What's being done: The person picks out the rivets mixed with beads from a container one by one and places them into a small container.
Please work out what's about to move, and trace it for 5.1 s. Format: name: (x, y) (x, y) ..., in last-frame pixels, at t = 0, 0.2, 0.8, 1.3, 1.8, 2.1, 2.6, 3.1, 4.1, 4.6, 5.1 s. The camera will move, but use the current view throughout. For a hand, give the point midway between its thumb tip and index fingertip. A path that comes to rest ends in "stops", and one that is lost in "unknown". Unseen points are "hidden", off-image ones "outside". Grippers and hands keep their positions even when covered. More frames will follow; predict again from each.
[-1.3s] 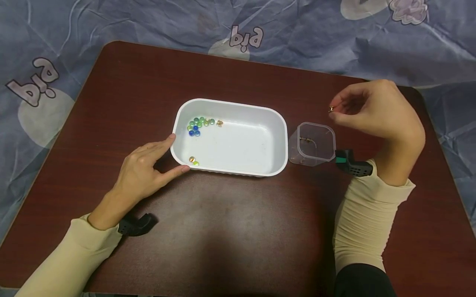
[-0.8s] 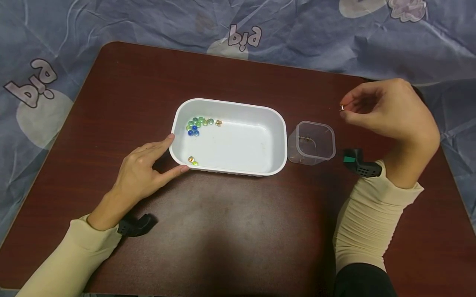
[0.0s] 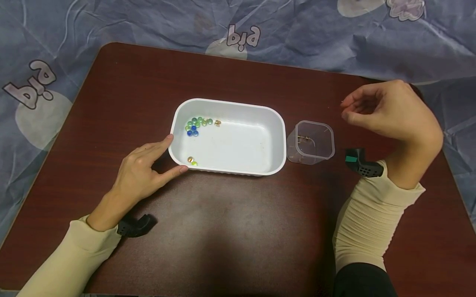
right hand: (351, 113) (350, 113) (343, 111) (332, 108) (312, 104) (296, 103) (272, 99) (255, 95) (225, 103) (225, 116) (232, 122)

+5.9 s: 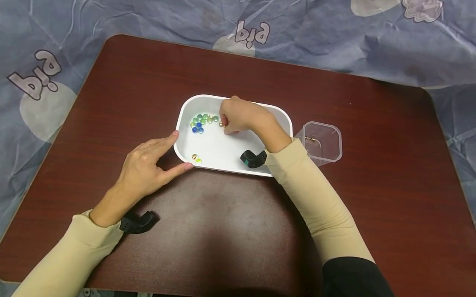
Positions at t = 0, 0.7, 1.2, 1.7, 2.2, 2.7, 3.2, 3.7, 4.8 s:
small gold rivet: (225, 125) (224, 126) (221, 120) (221, 119) (220, 117) (219, 111) (221, 103) (232, 100) (277, 97)
right hand: (233, 129) (234, 124) (229, 120) (227, 121) (225, 120) (225, 114) (227, 106) (240, 101) (286, 100)

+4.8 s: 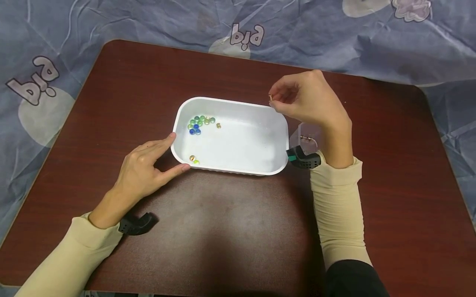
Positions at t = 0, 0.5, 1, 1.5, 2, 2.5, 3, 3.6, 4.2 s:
small gold rivet: (271, 97) (296, 96) (317, 100) (335, 101) (346, 101) hidden hidden hidden hidden
right hand: (280, 100) (303, 98) (323, 104) (342, 106) (352, 107) (359, 110) (355, 109) (339, 103) (313, 96)

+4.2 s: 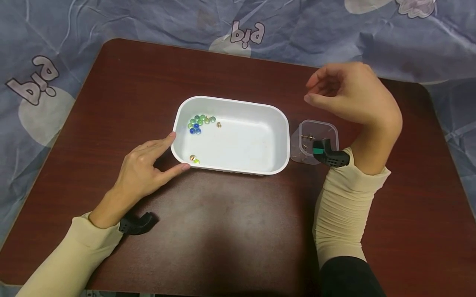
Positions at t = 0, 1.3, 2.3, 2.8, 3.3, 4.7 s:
right hand: (314, 94) (237, 100) (223, 119) (226, 122) (228, 125) (230, 126)

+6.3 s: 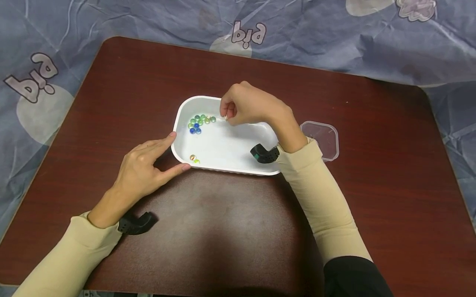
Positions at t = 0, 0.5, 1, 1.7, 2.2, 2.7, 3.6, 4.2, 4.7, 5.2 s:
small gold rivet: (225, 118) (238, 112) (259, 108) (293, 106) (324, 103) (333, 105) hidden hidden hidden hidden
right hand: (235, 118) (246, 113) (268, 109) (302, 108) (330, 107) (340, 109) (364, 113) (361, 112) (350, 108) (338, 103)

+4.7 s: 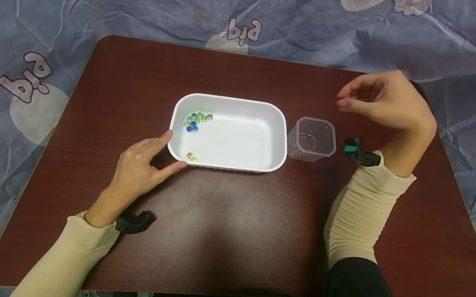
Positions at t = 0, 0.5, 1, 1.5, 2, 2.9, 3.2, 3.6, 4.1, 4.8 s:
right hand: (346, 103) (335, 98) (317, 97) (291, 92) (270, 93) (239, 89) (228, 88) (213, 99) (210, 116) (211, 119)

